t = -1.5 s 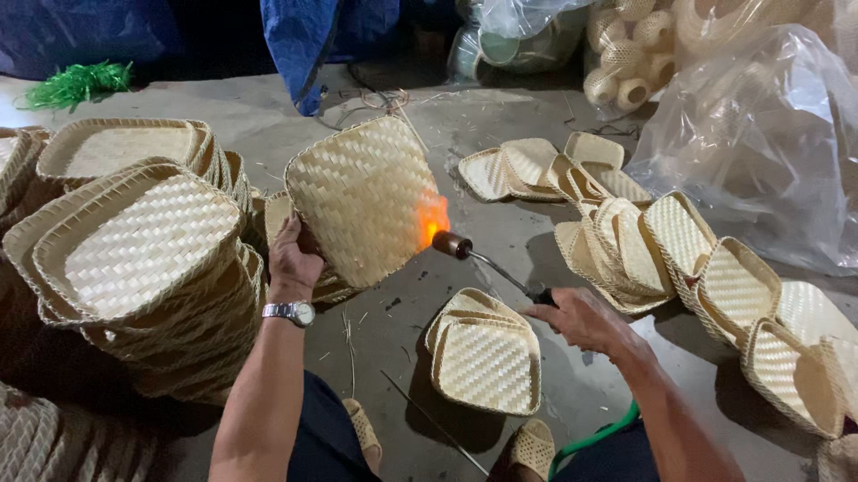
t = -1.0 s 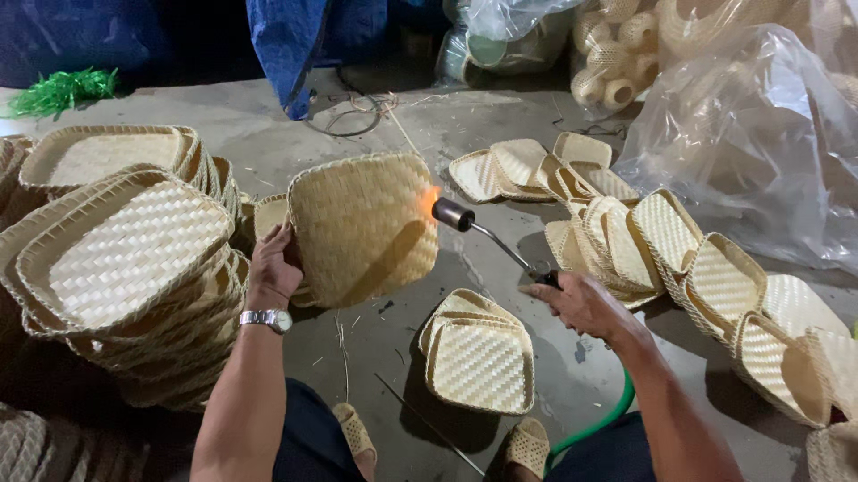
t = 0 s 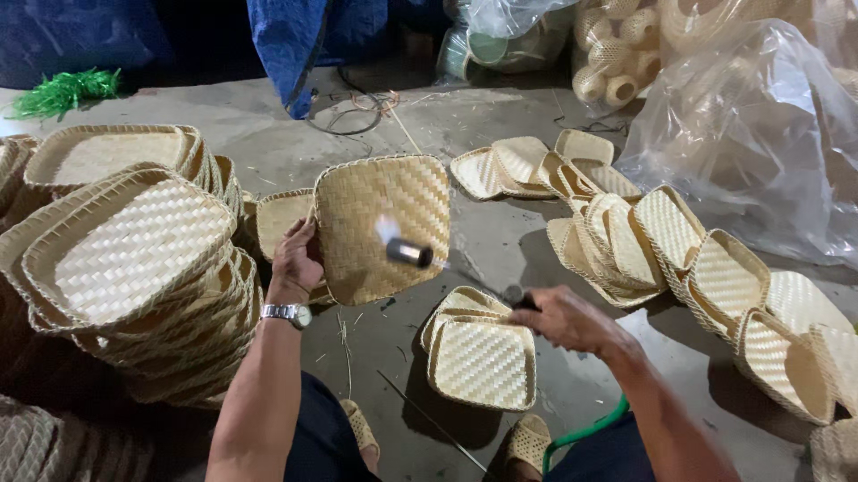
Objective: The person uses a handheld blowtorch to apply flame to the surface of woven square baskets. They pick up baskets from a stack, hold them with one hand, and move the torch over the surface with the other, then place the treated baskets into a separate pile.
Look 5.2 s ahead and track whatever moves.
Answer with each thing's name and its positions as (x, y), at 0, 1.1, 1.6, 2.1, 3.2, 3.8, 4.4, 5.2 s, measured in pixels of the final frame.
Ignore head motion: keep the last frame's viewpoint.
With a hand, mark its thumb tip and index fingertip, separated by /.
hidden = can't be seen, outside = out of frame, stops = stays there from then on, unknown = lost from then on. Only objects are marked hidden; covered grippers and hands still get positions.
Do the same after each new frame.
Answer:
gas blowtorch with green hose: (463, 273) (537, 224) (544, 230) (537, 229) (540, 249) (515, 250) (480, 239) (522, 244)
square woven basket: (382, 228) (324, 204) (305, 215) stops
square woven basket: (483, 363) (483, 363) (483, 363) (483, 363) (465, 289) (408, 234) (426, 260) (404, 214)
left hand: (311, 221)/(311, 214) (354, 242)/(364, 232) (392, 314)/(379, 306) (445, 389)/(419, 366) (419, 307)/(421, 309) (345, 246)/(347, 242) (368, 257)/(370, 247) (343, 244)/(344, 234)
right hand: (512, 314)/(534, 325) (570, 286)/(587, 308) (568, 290)/(594, 311) (559, 300)/(580, 303) (555, 297)/(577, 308) (538, 290)/(561, 310) (504, 285)/(529, 301) (542, 287)/(560, 307)

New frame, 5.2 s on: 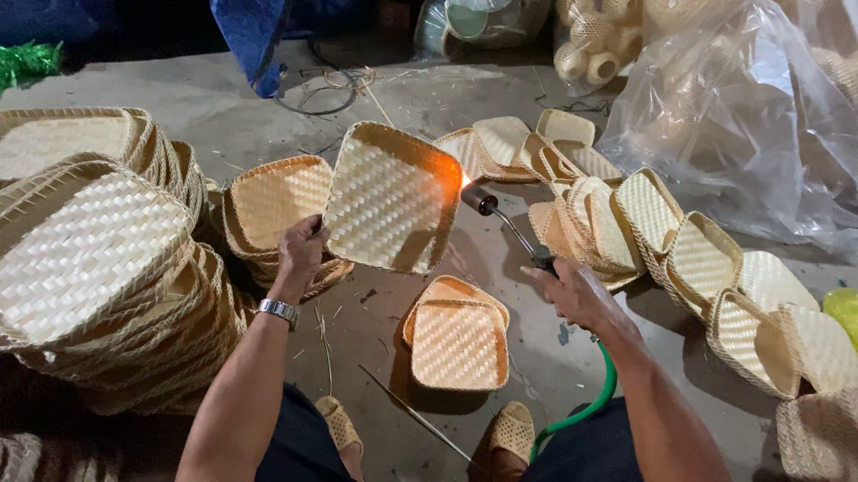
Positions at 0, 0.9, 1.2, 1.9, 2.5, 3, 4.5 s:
gas blowtorch with green hose: (512, 228) (488, 242) (501, 207) (561, 164) (537, 177) (508, 196) (468, 241)
square woven basket: (393, 198) (384, 173) (399, 189) (431, 182) (458, 271) (425, 248) (344, 174)
left hand: (329, 229)/(329, 218) (325, 217)/(325, 204) (339, 223)/(340, 213) (380, 243)/(378, 238) (376, 224)/(379, 213) (353, 227)/(359, 228) (287, 207)/(283, 202)
right hand: (532, 270)/(549, 290) (516, 283)/(538, 303) (521, 258)/(521, 265) (528, 226)/(542, 244) (537, 253)/(547, 254) (524, 253)/(534, 278) (489, 285)/(517, 292)

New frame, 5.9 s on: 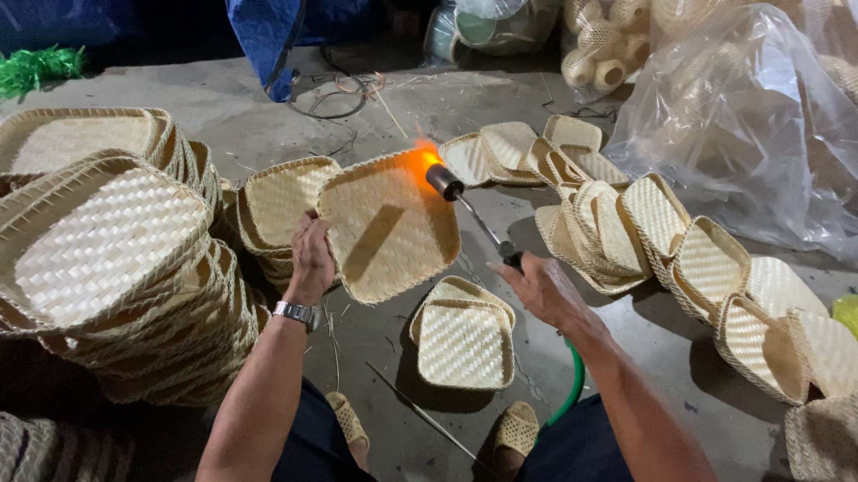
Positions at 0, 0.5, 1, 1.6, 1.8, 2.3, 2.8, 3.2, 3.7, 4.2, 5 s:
gas blowtorch with green hose: (477, 218) (455, 267) (441, 231) (498, 264) (530, 205) (514, 197) (561, 185) (548, 208) (465, 230) (484, 236) (464, 234)
square woven basket: (389, 224) (385, 219) (397, 244) (373, 229) (389, 231) (437, 271) (481, 253) (428, 240) (375, 227) (376, 228) (390, 226)
left hand: (327, 222)/(338, 222) (323, 217)/(326, 210) (346, 220)/(348, 221) (309, 222)/(309, 206) (311, 223)/(320, 213) (365, 241)/(364, 236) (452, 321)/(464, 307) (396, 257)/(410, 240) (332, 228)/(334, 240) (322, 224)/(330, 230) (335, 230)/(342, 239)
right hand: (497, 268)/(520, 280) (486, 308)/(504, 319) (479, 283)/(493, 291) (527, 301)/(549, 321) (529, 268)/(546, 287) (506, 262)/(519, 273) (541, 242)/(552, 249) (492, 236)/(501, 245) (497, 277)/(515, 295) (511, 275)/(516, 294) (488, 278)/(503, 285)

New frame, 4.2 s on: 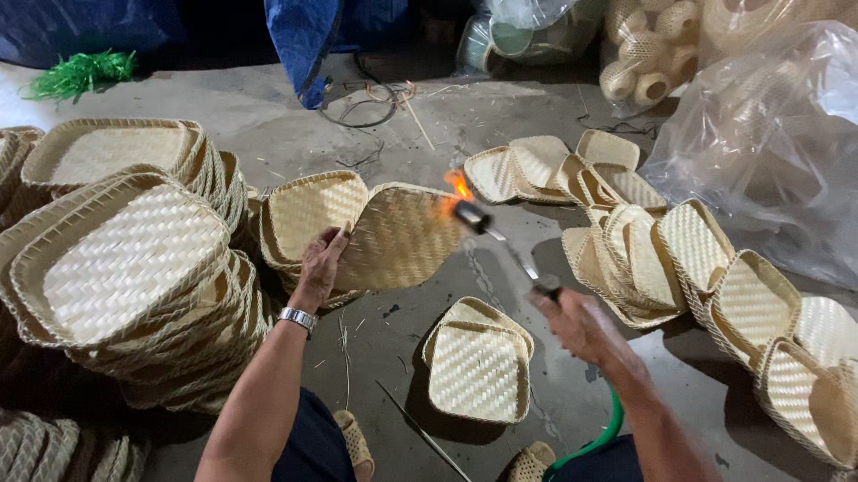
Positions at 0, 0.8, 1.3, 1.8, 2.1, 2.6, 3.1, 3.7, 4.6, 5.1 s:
gas blowtorch with green hose: (509, 250) (489, 249) (465, 264) (477, 242) (488, 235) (475, 239) (448, 277) (472, 268) (507, 235) (507, 262)
square woven basket: (399, 237) (414, 234) (414, 221) (414, 227) (412, 225) (411, 226) (382, 198) (345, 186) (362, 212) (355, 209)
left hand: (346, 232)/(354, 237) (359, 237)/(365, 246) (352, 236)/(359, 235) (358, 233)/(368, 236) (360, 232)/(370, 234) (361, 234)/(372, 234) (334, 228)/(341, 228) (301, 233)/(302, 224) (290, 232)/(293, 222) (286, 233)/(291, 221)
right hand: (537, 293)/(541, 313) (512, 295)/(527, 302) (495, 308)/(518, 318) (509, 292)/(527, 299) (519, 289)/(533, 298) (500, 290)/(512, 294) (483, 319)/(501, 320) (502, 311)/(525, 320) (543, 282)/(539, 288) (543, 304)/(568, 322)

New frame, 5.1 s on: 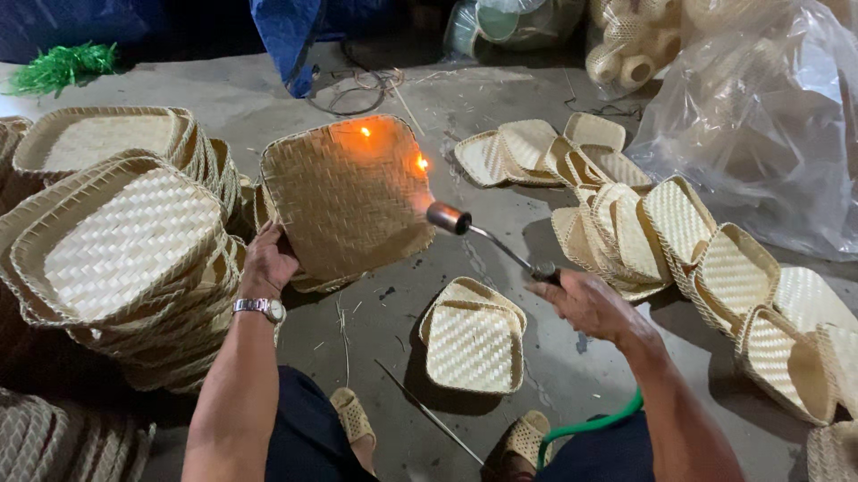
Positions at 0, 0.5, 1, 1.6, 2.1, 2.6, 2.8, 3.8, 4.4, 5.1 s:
gas blowtorch with green hose: (497, 245) (481, 266) (488, 226) (477, 261) (547, 218) (551, 229) (545, 247) (520, 258) (496, 245) (472, 228)
square woven basket: (347, 198) (361, 205) (394, 222) (386, 206) (292, 206) stops
square woven basket: (475, 347) (475, 347) (475, 347) (475, 347) (475, 347) (472, 356) (484, 355) (407, 225) (386, 239) (395, 251)
left hand: (279, 222)/(284, 211) (289, 222)/(291, 212) (329, 226)/(335, 223) (342, 218)/(345, 221) (353, 270)/(348, 251) (444, 378)/(422, 361) (443, 389)/(423, 373) (336, 239)/(335, 251) (331, 243)/(331, 235) (338, 248)/(340, 240)
right hand: (533, 285)/(558, 303) (520, 298)/(545, 318) (516, 272)/(532, 277) (517, 297)/(537, 302) (578, 274)/(592, 295) (573, 287)/(597, 310) (567, 299)/(593, 313) (538, 293)/(562, 309) (519, 283)/(548, 305) (487, 263)/(520, 283)

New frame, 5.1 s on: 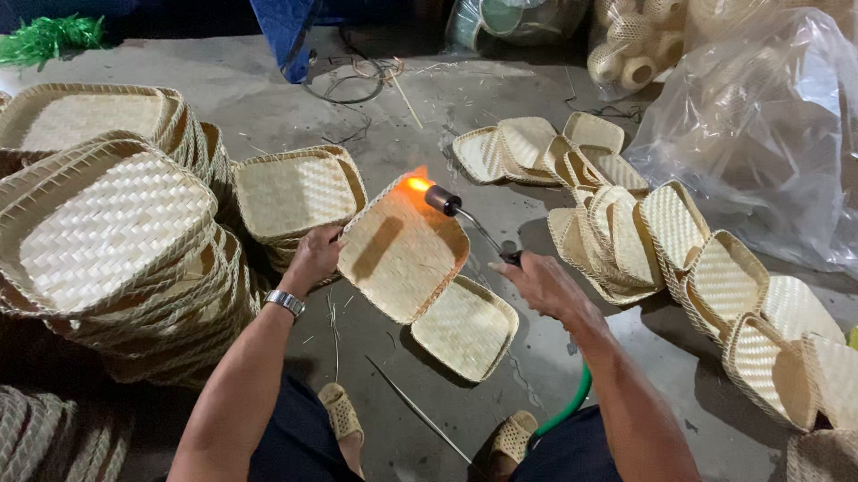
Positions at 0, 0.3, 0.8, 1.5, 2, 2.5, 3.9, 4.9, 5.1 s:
gas blowtorch with green hose: (479, 228) (501, 236) (487, 275) (469, 284) (482, 251) (538, 183) (554, 194) (469, 267) (476, 256)
square woven basket: (404, 249) (399, 233) (391, 202) (396, 199) (403, 207) (424, 201) (430, 276) (354, 176) (357, 179)
left hand: (340, 242)/(342, 235) (338, 236)/(337, 228) (328, 226)/(329, 225) (332, 227)/(330, 217) (339, 232)/(340, 226) (352, 229)/(362, 238) (384, 244)/(383, 255) (316, 216)/(310, 216) (318, 217)/(312, 218)
right hand: (494, 264)/(525, 284) (516, 272)/(548, 294) (512, 305)/(534, 315) (500, 317)/(521, 328) (504, 280)/(520, 300) (537, 251)/(554, 268) (554, 232)/(562, 244) (499, 304)/(523, 306) (503, 295)/(526, 301)

